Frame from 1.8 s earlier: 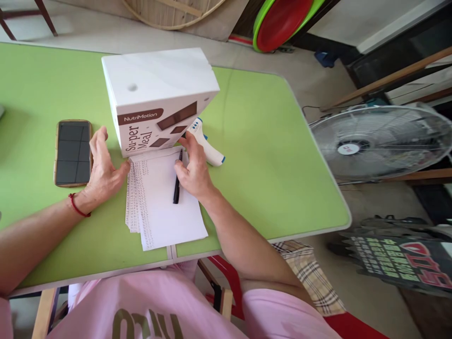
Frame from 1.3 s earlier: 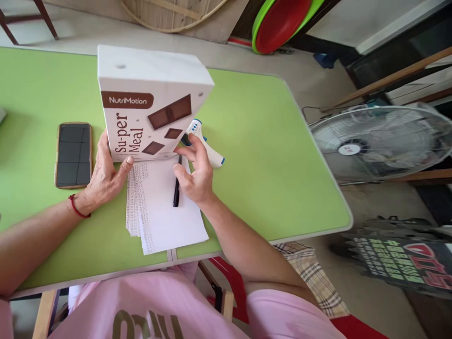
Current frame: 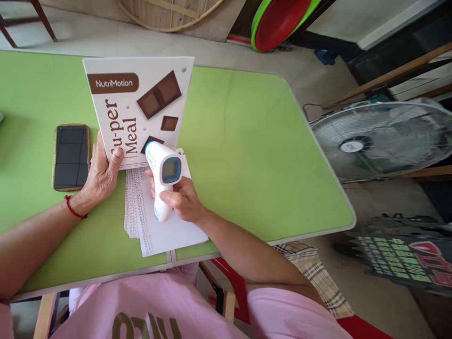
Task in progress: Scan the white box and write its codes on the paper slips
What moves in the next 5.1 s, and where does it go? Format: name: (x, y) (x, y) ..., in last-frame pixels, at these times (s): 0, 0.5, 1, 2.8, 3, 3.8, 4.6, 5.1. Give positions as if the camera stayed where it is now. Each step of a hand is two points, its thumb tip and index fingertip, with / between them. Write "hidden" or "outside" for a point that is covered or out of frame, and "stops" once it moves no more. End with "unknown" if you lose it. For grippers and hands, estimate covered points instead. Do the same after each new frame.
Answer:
white and blue handheld scanner: (163, 176) (161, 174) (162, 173) (195, 140) (195, 141) (196, 150) stops
right hand: (156, 195)/(153, 192) (153, 190)/(155, 188) (153, 189)/(157, 189) (190, 153)/(196, 146) (189, 154)/(195, 149) (177, 181)/(161, 175) (151, 185)/(154, 184) (149, 186)/(153, 189)

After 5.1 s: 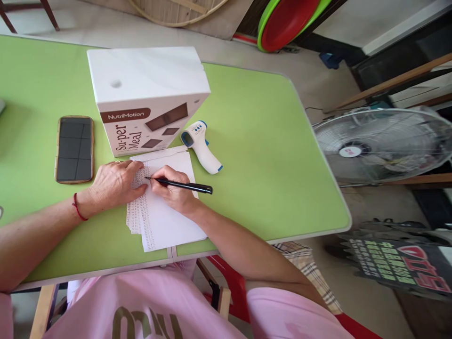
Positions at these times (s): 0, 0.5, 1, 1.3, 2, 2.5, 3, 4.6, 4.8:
white NutriMotion Super Meal box: (147, 103) (147, 103) (147, 103) (147, 103) (147, 103) (147, 103) (147, 103) (140, 102) (137, 102)
right hand: (151, 182)/(155, 185) (151, 181)/(156, 185) (153, 181)/(157, 185) (153, 180)/(158, 184) (156, 179)/(160, 181) (156, 179)/(162, 182) (155, 178)/(160, 181) (175, 173)/(180, 163) (185, 157)/(194, 141)

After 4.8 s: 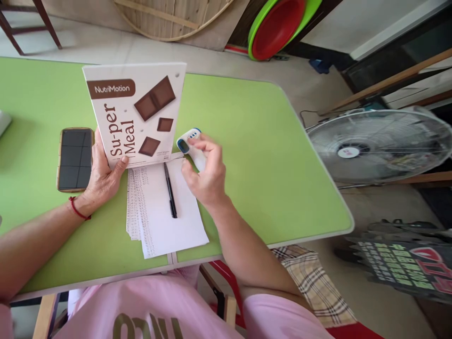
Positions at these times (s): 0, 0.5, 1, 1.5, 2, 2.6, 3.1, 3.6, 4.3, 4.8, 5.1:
white NutriMotion Super Meal box: (134, 115) (133, 111) (132, 112) (133, 112) (133, 112) (133, 112) (141, 112) (147, 113) (154, 114) stops
white and blue handheld scanner: (196, 151) (211, 134) (161, 170) (161, 170) (159, 171) (182, 159) (196, 156) (195, 163) stops
black pen: (170, 190) (170, 190) (170, 190) (170, 190) (170, 190) (170, 190) (170, 190) (170, 190) (203, 197) (184, 194) (180, 195)
left hand: (129, 163)/(111, 126) (124, 155)/(117, 125) (123, 155)/(116, 127) (124, 157)/(115, 128) (125, 158)/(116, 130) (127, 157)/(117, 126) (132, 162)/(111, 128) unknown
right hand: (183, 163)/(190, 148) (191, 155)/(189, 145) (156, 179)/(152, 180) (155, 178)/(153, 183) (151, 182)/(150, 184) (170, 170)/(174, 167) (190, 166)/(198, 162) (168, 179)/(175, 171) (180, 180)/(166, 178) (152, 189)/(158, 193) (151, 190)/(157, 193)

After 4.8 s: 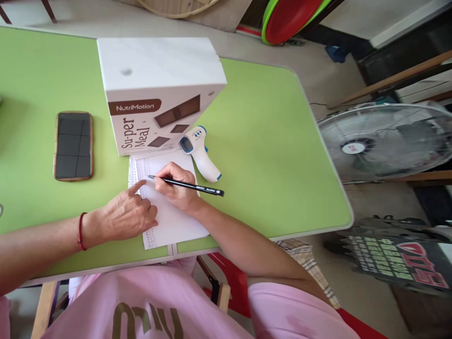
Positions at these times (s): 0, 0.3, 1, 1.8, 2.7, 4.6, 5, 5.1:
white NutriMotion Super Meal box: (159, 97) (159, 97) (159, 97) (159, 97) (159, 97) (154, 100) (149, 98) (147, 97)
left hand: (155, 217)/(140, 218) (156, 218)/(140, 216) (156, 217)/(140, 215) (155, 218)/(140, 216) (155, 218)/(140, 215) (136, 160)/(125, 124) (135, 160)/(116, 116) (131, 156)/(115, 112)
right hand: (153, 179)/(160, 184) (152, 180)/(158, 184) (152, 181)/(159, 184) (153, 180)/(161, 183) (156, 178)/(164, 182) (180, 166)/(177, 156) (178, 169)/(181, 160) (179, 167)/(182, 159)

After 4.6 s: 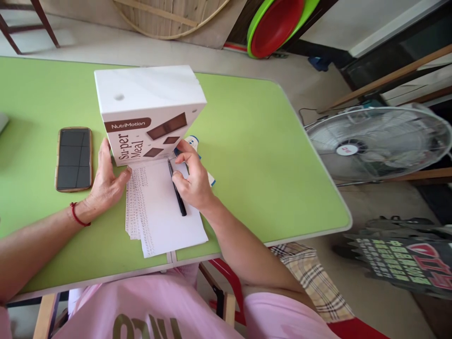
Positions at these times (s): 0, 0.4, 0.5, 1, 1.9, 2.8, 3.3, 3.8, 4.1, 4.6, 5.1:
white NutriMotion Super Meal box: (148, 116) (144, 115) (142, 115) (138, 114) (138, 115) (138, 115) (138, 115) (138, 112) (142, 112) (148, 113) (151, 115)
white and blue handheld scanner: (195, 151) (195, 151) (195, 151) (191, 154) (163, 173) (164, 174) (164, 174) (166, 165) (208, 147) (192, 154) (196, 162)
left hand: (134, 170)/(123, 138) (132, 170)/(115, 131) (129, 166)/(114, 128) (126, 162)/(112, 126) (128, 163)/(111, 126) (129, 163)/(112, 126) (130, 163)/(113, 127) (134, 166)/(107, 125) (127, 162)/(108, 126) (129, 163)/(111, 129) (138, 187)/(135, 178)
right hand: (177, 174)/(173, 165) (174, 177)/(177, 169) (175, 176)/(178, 168) (184, 167)/(191, 163) (156, 184)/(153, 184) (155, 182)/(152, 185) (155, 183)/(152, 184) (159, 183)/(162, 169) (199, 158)/(203, 145) (187, 167)/(193, 160) (173, 180)/(165, 175)

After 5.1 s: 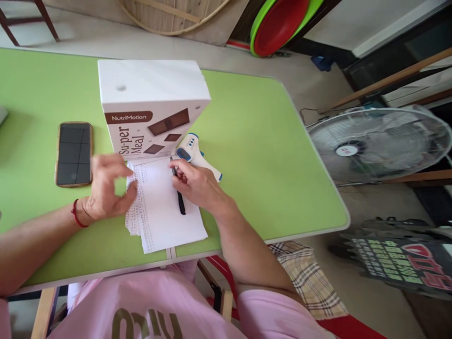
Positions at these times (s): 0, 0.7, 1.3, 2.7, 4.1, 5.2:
black pen: (178, 186) (186, 186) (180, 192) (181, 192) (184, 191) (191, 195)
left hand: (138, 183)/(135, 173) (153, 242)/(162, 227) stops
right hand: (174, 177)/(166, 172) (159, 182)/(152, 181) (153, 186)/(160, 190) (155, 186)/(161, 190) (158, 184)/(165, 189) (164, 180)/(162, 183)

